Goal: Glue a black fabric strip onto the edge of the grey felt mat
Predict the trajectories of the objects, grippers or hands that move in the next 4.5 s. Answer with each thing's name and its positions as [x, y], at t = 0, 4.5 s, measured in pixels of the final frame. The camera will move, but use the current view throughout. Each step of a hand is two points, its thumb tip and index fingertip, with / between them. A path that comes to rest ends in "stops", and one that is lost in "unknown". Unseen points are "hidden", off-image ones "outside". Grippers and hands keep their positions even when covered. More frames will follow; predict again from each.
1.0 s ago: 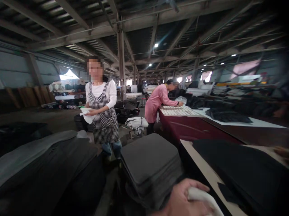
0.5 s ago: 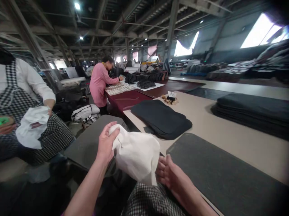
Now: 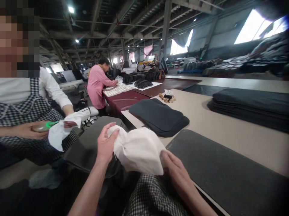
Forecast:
white cloth: [139, 150] [144, 169]
left hand: [119, 129]/[114, 124] [134, 153]/[134, 159]
right hand: [163, 150]/[155, 153] [152, 164]/[150, 165]

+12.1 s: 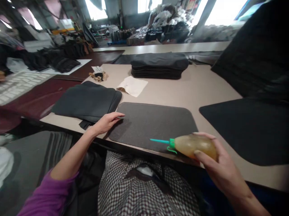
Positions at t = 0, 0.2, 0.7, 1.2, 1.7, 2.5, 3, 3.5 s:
amber glue bottle with green nozzle: hidden [153, 141] [125, 133] [132, 137] [170, 144] [256, 169] [258, 141] [223, 114]
left hand: [121, 120]/[126, 117] [122, 125]/[127, 124] [119, 127]/[125, 128] [122, 130]/[125, 129] [123, 131]/[126, 128] [122, 131]/[126, 127] [142, 128]/[144, 124] [175, 137]/[175, 126]

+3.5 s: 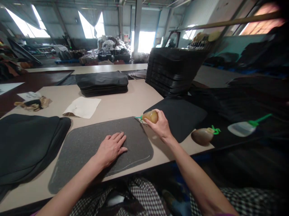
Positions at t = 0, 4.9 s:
amber glue bottle with green nozzle: [150, 117] [150, 100]
left hand: [128, 149]/[127, 137] [104, 188]/[108, 187]
right hand: [146, 119]/[152, 112] [122, 163]/[118, 164]

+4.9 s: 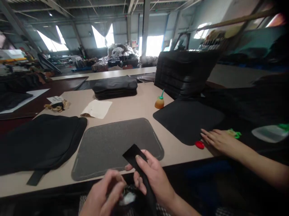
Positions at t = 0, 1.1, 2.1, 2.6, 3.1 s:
black fabric strip: [143, 175] [140, 169] [136, 150] [140, 146] [140, 144]
left hand: [120, 177]/[123, 178] [113, 149]/[121, 148] [127, 129]/[126, 136] [132, 119]/[130, 121] [132, 120]/[131, 119]
right hand: [136, 155]/[132, 157] [144, 172]/[142, 154] unknown

